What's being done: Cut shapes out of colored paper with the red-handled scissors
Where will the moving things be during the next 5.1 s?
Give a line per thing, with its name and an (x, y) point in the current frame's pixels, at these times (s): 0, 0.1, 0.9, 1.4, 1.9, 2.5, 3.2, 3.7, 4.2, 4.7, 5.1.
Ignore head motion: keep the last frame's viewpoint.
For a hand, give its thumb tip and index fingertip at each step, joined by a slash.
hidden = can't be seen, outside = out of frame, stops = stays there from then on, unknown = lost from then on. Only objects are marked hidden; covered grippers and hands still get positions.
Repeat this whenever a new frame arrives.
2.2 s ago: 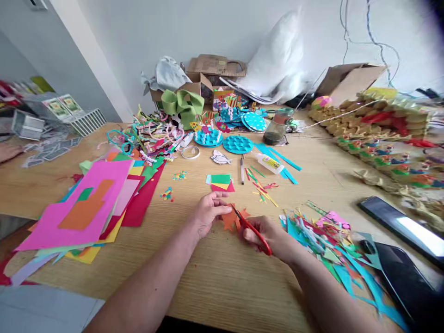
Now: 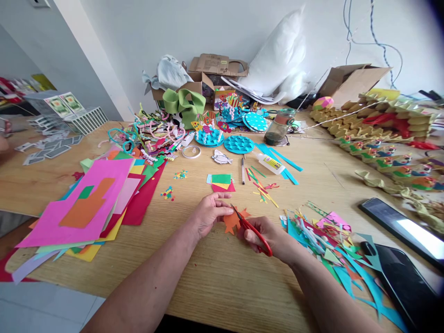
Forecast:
orange paper piece: (232, 220) (232, 220) (231, 220) (232, 220) (231, 210) (226, 200) stops

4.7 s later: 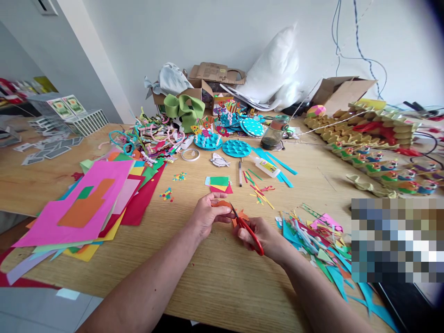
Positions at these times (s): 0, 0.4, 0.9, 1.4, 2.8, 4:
left hand: (232, 210)/(226, 196) (232, 210)/(226, 196) (232, 209)/(226, 197) (235, 208)/(231, 201) (227, 203)/(227, 199) (230, 207)/(229, 207)
right hand: (236, 233)/(243, 240) (236, 232)/(246, 240) (237, 231)/(246, 240) (239, 224)/(241, 234) (238, 237)/(243, 245) (236, 243)/(250, 248)

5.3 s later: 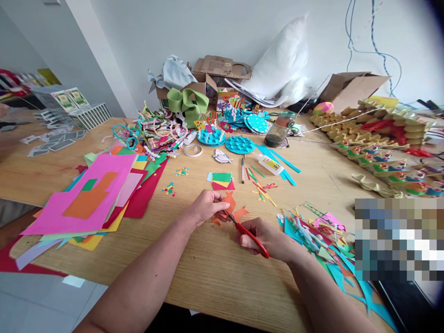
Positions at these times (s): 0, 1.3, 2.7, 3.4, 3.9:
red-handled scissors: (246, 233) (245, 233) (226, 261) (219, 267) (219, 267)
orange paper piece: (228, 203) (228, 202) (224, 190) (228, 193) (228, 196)
left hand: (236, 206)/(231, 208) (235, 205)/(230, 207) (226, 194)/(227, 189) (229, 197)/(228, 192) (228, 197)/(229, 193)
right hand: (238, 240)/(249, 246) (238, 240)/(248, 244) (231, 269)/(233, 264) (215, 255)/(213, 229) (222, 230)/(219, 224)

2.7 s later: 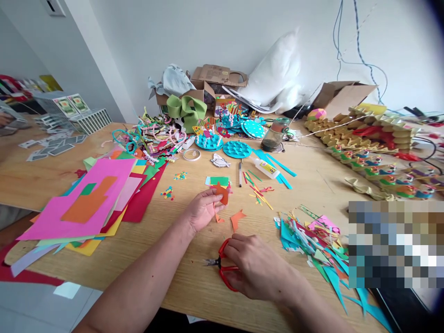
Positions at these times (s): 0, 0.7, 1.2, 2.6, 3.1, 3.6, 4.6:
orange paper piece: (222, 193) (225, 195) (224, 197) (234, 210) (229, 206) (230, 200) (227, 195)
left hand: (224, 197)/(225, 192) (226, 200)/(225, 195) (226, 201)/(227, 196) (233, 212)/(230, 214) (229, 202)/(226, 205) (227, 200)/(225, 204) (220, 195)/(218, 199)
right hand: (229, 272)/(231, 267) (213, 258)/(211, 232) (219, 234)/(217, 227) (245, 208)/(247, 215) (240, 207)/(243, 217) (241, 205)/(244, 214) (235, 212)/(238, 216)

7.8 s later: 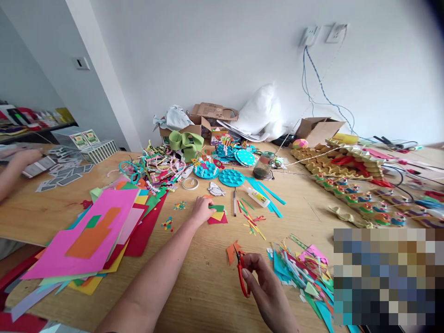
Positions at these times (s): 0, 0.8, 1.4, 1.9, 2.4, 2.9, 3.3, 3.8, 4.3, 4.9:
red-handled scissors: (241, 271) (239, 225) (242, 241) (243, 244) (262, 231) (239, 242) stops
small green paper rectangle: (217, 208) (226, 214) (217, 206) (216, 201) (217, 203) stops
left hand: (216, 211)/(215, 208) (231, 222)/(230, 223) (224, 215)/(223, 216) (220, 213)/(219, 214) (222, 215)/(220, 214) (223, 215)/(222, 215) (224, 216)/(224, 218) (227, 217)/(226, 221) stops
right hand: (244, 268)/(241, 269) (230, 224)/(239, 224) (231, 232)/(238, 241) (229, 237)/(237, 246) (246, 222)/(248, 232) (227, 236)/(233, 248) (224, 236)/(231, 249) stops

